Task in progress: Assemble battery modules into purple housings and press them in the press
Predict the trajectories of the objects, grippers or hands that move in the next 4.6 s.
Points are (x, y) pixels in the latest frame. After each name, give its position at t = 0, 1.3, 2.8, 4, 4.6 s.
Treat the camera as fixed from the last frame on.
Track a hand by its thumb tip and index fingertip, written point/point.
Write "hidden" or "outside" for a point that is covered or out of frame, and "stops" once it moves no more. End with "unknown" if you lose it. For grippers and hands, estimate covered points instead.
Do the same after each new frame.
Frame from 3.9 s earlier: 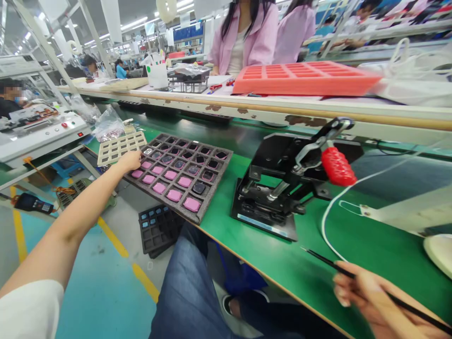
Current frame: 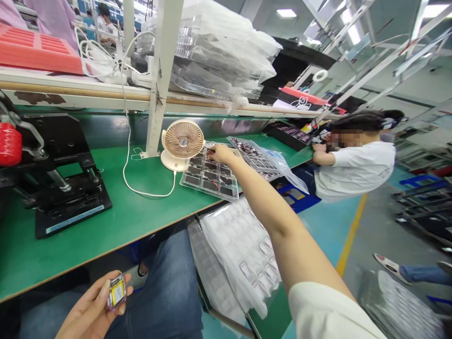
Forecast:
black tweezers: hidden (118, 286) (116, 270) (251, 261) (256, 260)
purple housing with battery: (117, 291) (86, 281) (86, 288) (135, 293) (152, 295)
left hand: (110, 282)/(117, 272) (73, 279)/(82, 272) (73, 301)/(73, 283) (134, 288)/(134, 275) (151, 291)/(153, 274)
right hand: (207, 158)/(210, 154) (100, 287)/(87, 293) (88, 302)/(83, 274) (245, 264)/(251, 266) (241, 259)/(245, 264)

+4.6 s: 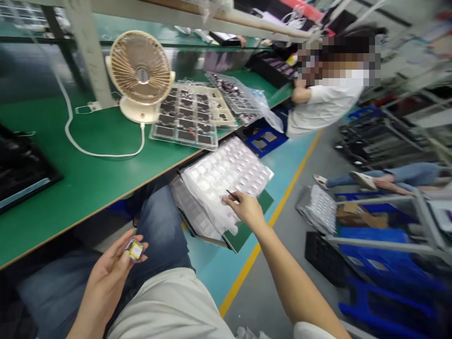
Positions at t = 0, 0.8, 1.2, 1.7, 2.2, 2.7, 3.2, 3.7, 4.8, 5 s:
black tweezers: (233, 197) (123, 230) (126, 233) (115, 262) (118, 275) (113, 283) (103, 277) (93, 242) hidden hidden
purple housing with battery: (134, 250) (95, 268) (88, 272) (84, 268) (85, 270) (82, 269) (82, 274) (78, 265) (20, 206) outside
purple back cover: hidden (102, 242) (101, 242) (84, 266) (85, 267) (82, 267) (81, 272) (78, 264) (19, 204) outside
left hand: (130, 248)/(134, 232) (86, 271)/(96, 248) (81, 278)/(91, 251) (84, 280)/(79, 255) (86, 282)/(78, 258) (82, 280)/(75, 257) (74, 278)/(67, 267) (85, 270)/(71, 251) (21, 208)/(32, 197) outside/(4, 209)
right hand: (220, 199)/(223, 202) (105, 248)/(113, 246) (105, 254)/(103, 241) (98, 272)/(84, 259) (102, 271)/(85, 276) (111, 267)/(80, 276) (89, 279)/(93, 273) (74, 261)/(100, 262) unknown

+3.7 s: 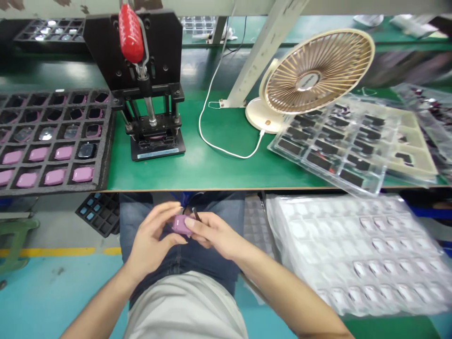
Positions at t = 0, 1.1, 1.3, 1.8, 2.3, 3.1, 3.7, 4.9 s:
black tweezers: (196, 216) hidden hidden hidden (224, 182) (182, 42) hidden (213, 158)
red-handled press lever: (131, 34) (131, 20) outside outside outside outside outside (133, 40)
closed purple housing: hidden hidden (150, 133) (155, 133) (207, 167) outside outside outside
purple housing with battery: (182, 225) (163, 162) (156, 164) (132, 159) (155, 134) (153, 133) hidden hidden
purple back cover: (182, 224) (163, 160) (156, 163) (131, 157) (154, 133) (152, 132) hidden hidden
left hand: (184, 231)/(181, 212) (163, 163)/(170, 159) (154, 166)/(160, 160) (131, 162)/(135, 152) (155, 146)/(165, 133) (162, 144)/(158, 129) (163, 149)/(161, 132) (102, 130)/(98, 127)
right hand: (185, 221)/(192, 234) outside unknown

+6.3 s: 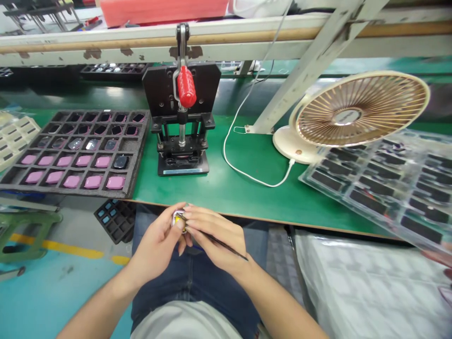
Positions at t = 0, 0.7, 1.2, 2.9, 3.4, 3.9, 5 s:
black tweezers: (219, 242) (214, 245) (216, 252) outside hidden hidden (216, 225)
right hand: (192, 231)/(185, 224) (191, 233)/(182, 228) (192, 235)/(184, 229) outside/(444, 173) (424, 131)/(449, 128) unknown

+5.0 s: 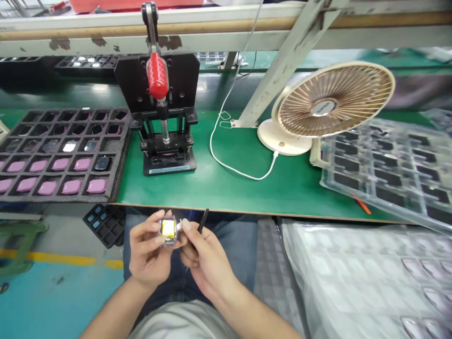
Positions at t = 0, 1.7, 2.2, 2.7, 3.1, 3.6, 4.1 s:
black tweezers: (203, 222) hidden (409, 320) outside (268, 258) (236, 248) (217, 275)
purple housing with battery: (169, 230) hidden hidden hidden (236, 267) (192, 252) (189, 248)
purple back cover: hidden hidden hidden hidden (239, 247) (207, 241) (189, 246)

